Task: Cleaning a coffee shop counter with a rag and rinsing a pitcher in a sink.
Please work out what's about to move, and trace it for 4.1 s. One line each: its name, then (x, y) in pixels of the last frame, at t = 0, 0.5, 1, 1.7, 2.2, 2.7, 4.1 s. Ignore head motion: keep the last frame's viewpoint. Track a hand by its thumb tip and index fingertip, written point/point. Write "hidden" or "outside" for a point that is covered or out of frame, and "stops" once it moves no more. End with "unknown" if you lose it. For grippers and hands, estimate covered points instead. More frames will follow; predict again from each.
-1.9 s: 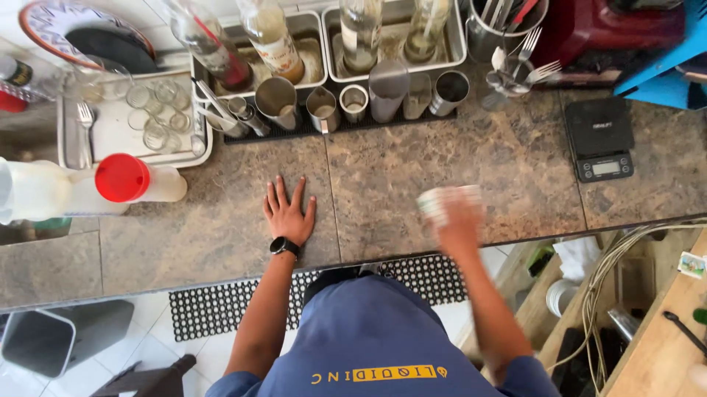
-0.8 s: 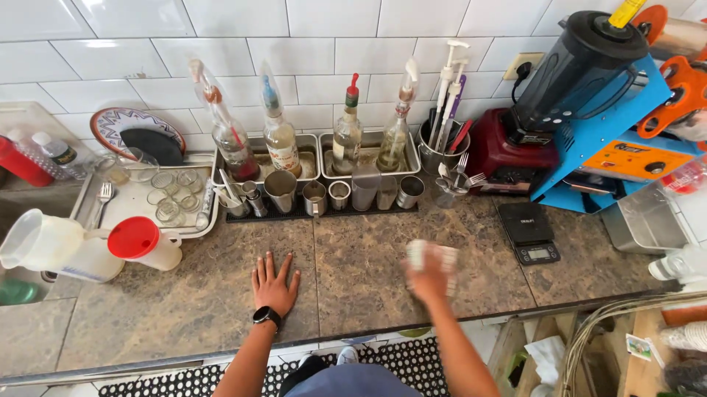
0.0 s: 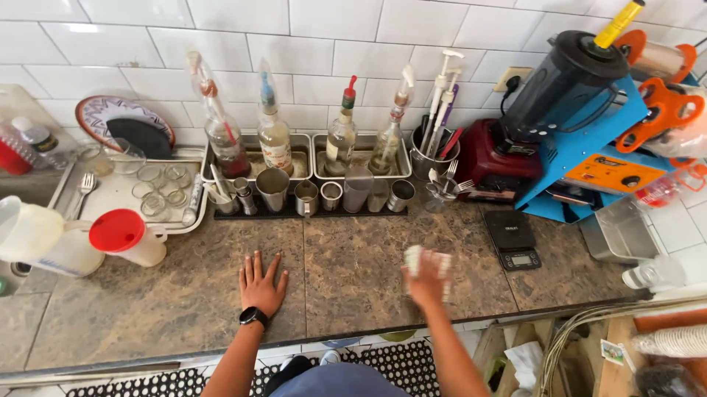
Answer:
white checked rag: (428, 270) (425, 283) (368, 288) (384, 268) (454, 278) (379, 293) (280, 292)
left hand: (287, 273)/(276, 253) (284, 274)/(275, 253) (285, 276)/(275, 255) (285, 277)/(274, 257) (286, 273)/(275, 252) (283, 277)/(275, 257) (222, 296)/(213, 271)
right hand: (408, 267)/(426, 248) (409, 291)/(413, 263) (353, 294)/(359, 268) (370, 273)/(386, 252) (424, 270)/(446, 256) (374, 316)/(356, 292) (261, 303)/(273, 270)

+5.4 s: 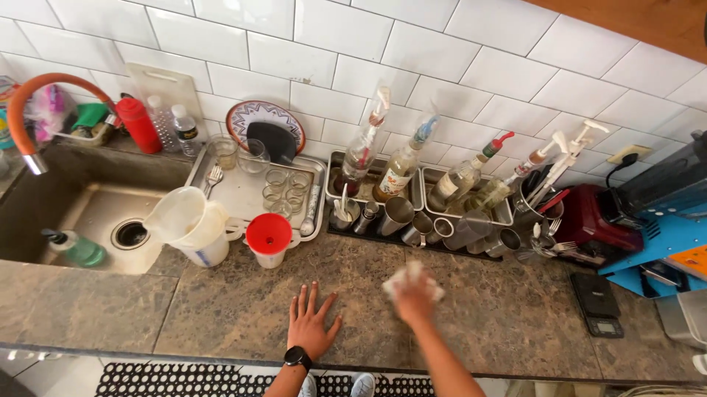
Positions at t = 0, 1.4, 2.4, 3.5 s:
white checked rag: (412, 287) (443, 328) (482, 328) (502, 356)
left hand: (340, 318)/(332, 293) outside outside (404, 314)/(395, 290)
right hand: (400, 284)/(411, 269) (421, 328)/(433, 305) (463, 329)/(471, 306) (484, 363)/(488, 333)

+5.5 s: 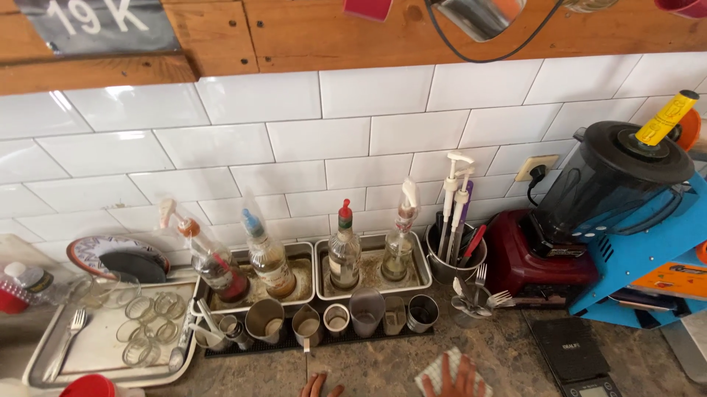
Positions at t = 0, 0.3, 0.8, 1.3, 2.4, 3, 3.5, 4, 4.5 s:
white checked rag: (453, 378) (439, 396) (408, 380) (472, 361) outside outside outside outside outside
right hand: (421, 376)/(442, 354) (416, 394)/(420, 375) (390, 388)/(404, 356) (446, 356)/(466, 336) outside/(382, 379) (459, 393)/(484, 367) outside outside outside

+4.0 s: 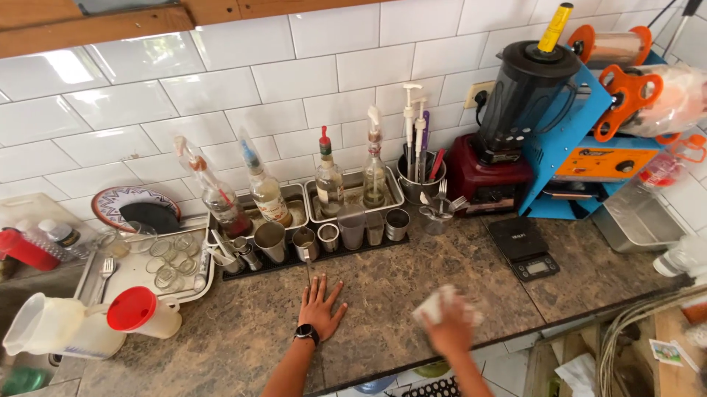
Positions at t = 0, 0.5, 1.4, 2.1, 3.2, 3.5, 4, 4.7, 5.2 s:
white checked rag: (446, 310) (497, 309) (334, 336) (320, 306) (352, 309) (317, 331) (337, 307) (237, 335) (209, 375)
left hand: (346, 304)/(340, 280) (337, 324)/(329, 298) (329, 342)/(322, 319) (337, 304)/(323, 281) (372, 313)/(366, 283) (343, 335)/(332, 307) (358, 315)/(348, 288) (262, 325)/(241, 310) (237, 371)/(219, 346)
right hand: (427, 310)/(446, 289) (469, 303)/(487, 283) (380, 289)/(380, 278) (414, 299)/(434, 282) (416, 298)/(434, 281) (416, 298)/(434, 281) (417, 297)/(434, 282) (416, 297)/(432, 281) (394, 306)/(410, 287)

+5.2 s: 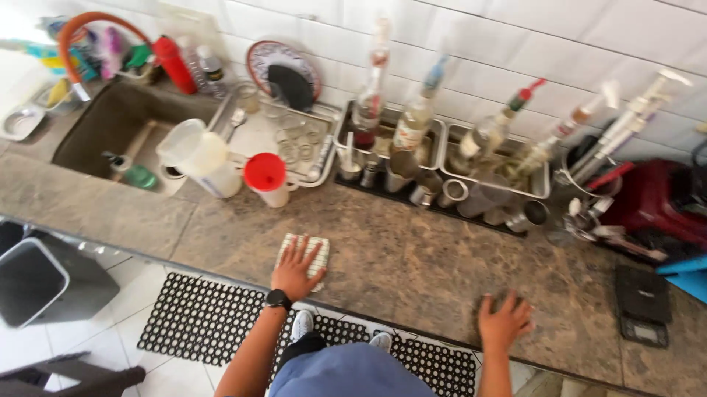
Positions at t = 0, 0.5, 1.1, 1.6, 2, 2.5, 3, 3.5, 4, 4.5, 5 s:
white checked rag: (303, 260) (238, 227) (315, 261) stops
small translucent plastic pitcher: (191, 149) (191, 149) (191, 149) (191, 149) (191, 149) (191, 149) (191, 149) (194, 134) (190, 133) (232, 133) (244, 146)
left hand: (321, 268)/(315, 240) (256, 227)/(241, 204) (287, 241)/(284, 225) (240, 173)/(198, 156) (235, 195)/(206, 179) (290, 193)/(270, 172) (217, 163)/(195, 153) (217, 148)/(206, 151) (206, 147)/(218, 147) (217, 174)/(222, 169) (223, 184)/(229, 171)
right hand: (480, 295)/(505, 287) (370, 283)/(391, 265) (370, 278)/(390, 263) (370, 277)/(391, 262) (369, 276)/(389, 261) (371, 276)/(391, 262) (375, 282)/(394, 267) (375, 281)/(397, 265) stops

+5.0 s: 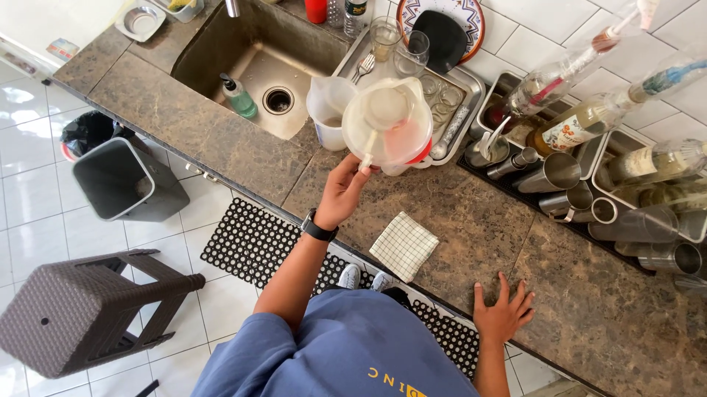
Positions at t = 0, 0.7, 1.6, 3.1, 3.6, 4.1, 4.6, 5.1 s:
small translucent plastic pitcher: (387, 125) (323, 112) (343, 136) (235, 123) (235, 76) (239, 67) (241, 62) (241, 60)
left hand: (367, 170)/(374, 156) (315, 163)/(331, 162) (349, 190)/(350, 173) (233, 155)/(242, 158) (231, 108)/(240, 113) (233, 98)/(240, 104) (233, 93)/(244, 99) (234, 90)/(244, 95)
right hand: (476, 286)/(501, 275) (475, 287)/(499, 275) (482, 288)/(505, 277) (346, 245)/(371, 225) (256, 18)/(252, 16) outside outside outside

